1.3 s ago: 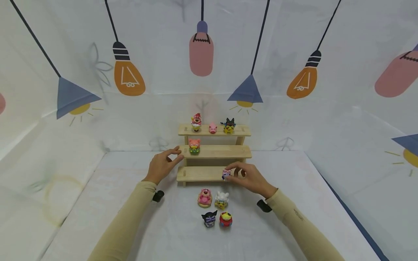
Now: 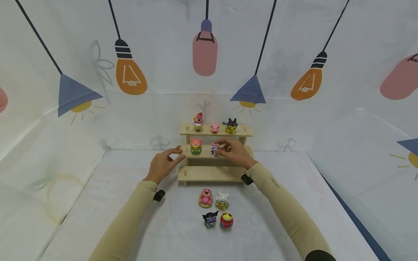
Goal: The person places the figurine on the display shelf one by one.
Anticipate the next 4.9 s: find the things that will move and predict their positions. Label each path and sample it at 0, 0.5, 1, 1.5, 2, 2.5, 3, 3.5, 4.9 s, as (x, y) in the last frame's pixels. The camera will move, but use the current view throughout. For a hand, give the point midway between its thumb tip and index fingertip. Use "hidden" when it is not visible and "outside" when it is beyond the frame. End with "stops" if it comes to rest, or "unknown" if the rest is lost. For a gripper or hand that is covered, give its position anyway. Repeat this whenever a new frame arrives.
right hand: (215, 149) (215, 148) (218, 147) (226, 156) (231, 185) (228, 202) (225, 203) stops

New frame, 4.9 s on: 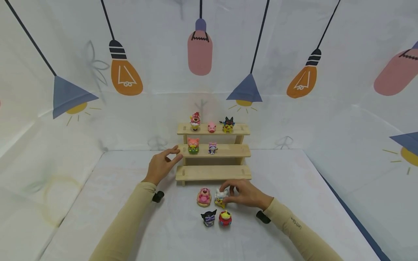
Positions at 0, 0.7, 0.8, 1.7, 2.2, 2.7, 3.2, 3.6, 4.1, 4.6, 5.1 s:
yellow figurine with white hood: (221, 197) (226, 185) (227, 182) (229, 160) (231, 152) (230, 147) stops
left hand: (180, 155) (180, 155) (180, 155) (180, 155) (180, 155) (180, 155) (180, 155) (180, 155) (180, 155) (179, 157) (180, 171)
right hand: (222, 200) (228, 187) (229, 184) (233, 161) (235, 153) (233, 145) (232, 143) (233, 142) (235, 143) (242, 145) (244, 160)

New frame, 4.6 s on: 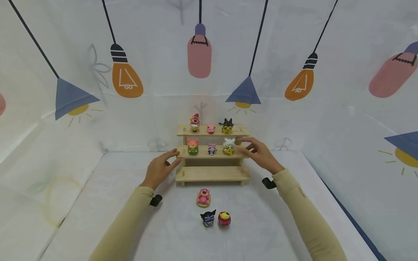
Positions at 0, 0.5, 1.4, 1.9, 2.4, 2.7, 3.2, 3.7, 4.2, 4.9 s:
green alien figurine in red: (224, 219) (224, 219) (224, 219) (224, 219) (224, 219) (224, 218) (225, 217) (227, 206) (226, 190) (213, 178)
left hand: (179, 158) (180, 171) (180, 181) stops
right hand: (241, 146) (242, 160) (233, 208) (227, 221) (226, 223) (226, 222) (226, 220) (229, 209) (227, 193) (214, 180)

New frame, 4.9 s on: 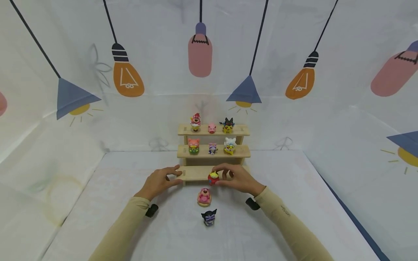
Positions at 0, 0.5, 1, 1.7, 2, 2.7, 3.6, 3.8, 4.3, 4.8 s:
green alien figurine in red: (214, 178) (203, 172) (194, 169) stops
right hand: (215, 179) (203, 172) (194, 169) (192, 169) (193, 167) (209, 176) (213, 214) (212, 216) (208, 222) (209, 222)

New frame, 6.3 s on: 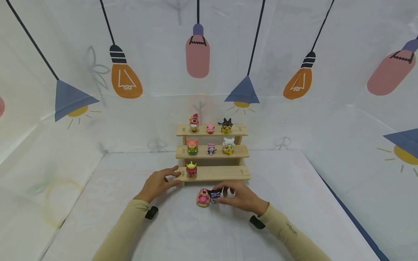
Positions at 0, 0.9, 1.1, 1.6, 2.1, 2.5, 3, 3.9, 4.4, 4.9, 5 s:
black and purple eared figurine: (214, 196) (214, 174) (214, 171) stops
right hand: (215, 198) (214, 176) (215, 173) (214, 169) (213, 169) (215, 169) (222, 168) (207, 198) (203, 199) stops

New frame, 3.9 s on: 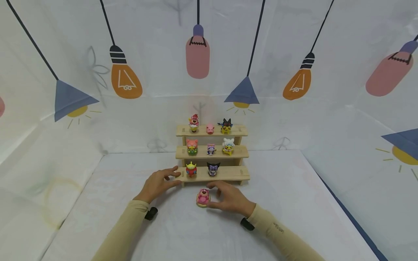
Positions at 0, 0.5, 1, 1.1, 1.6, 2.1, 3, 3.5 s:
pink bear figurine on tan base: (203, 197) (203, 198) (202, 198) (202, 198) (202, 199) (203, 198) (221, 188) (230, 176)
right hand: (207, 198) (203, 199) (201, 201) (201, 201) (200, 201) (201, 200) (221, 190) (230, 178)

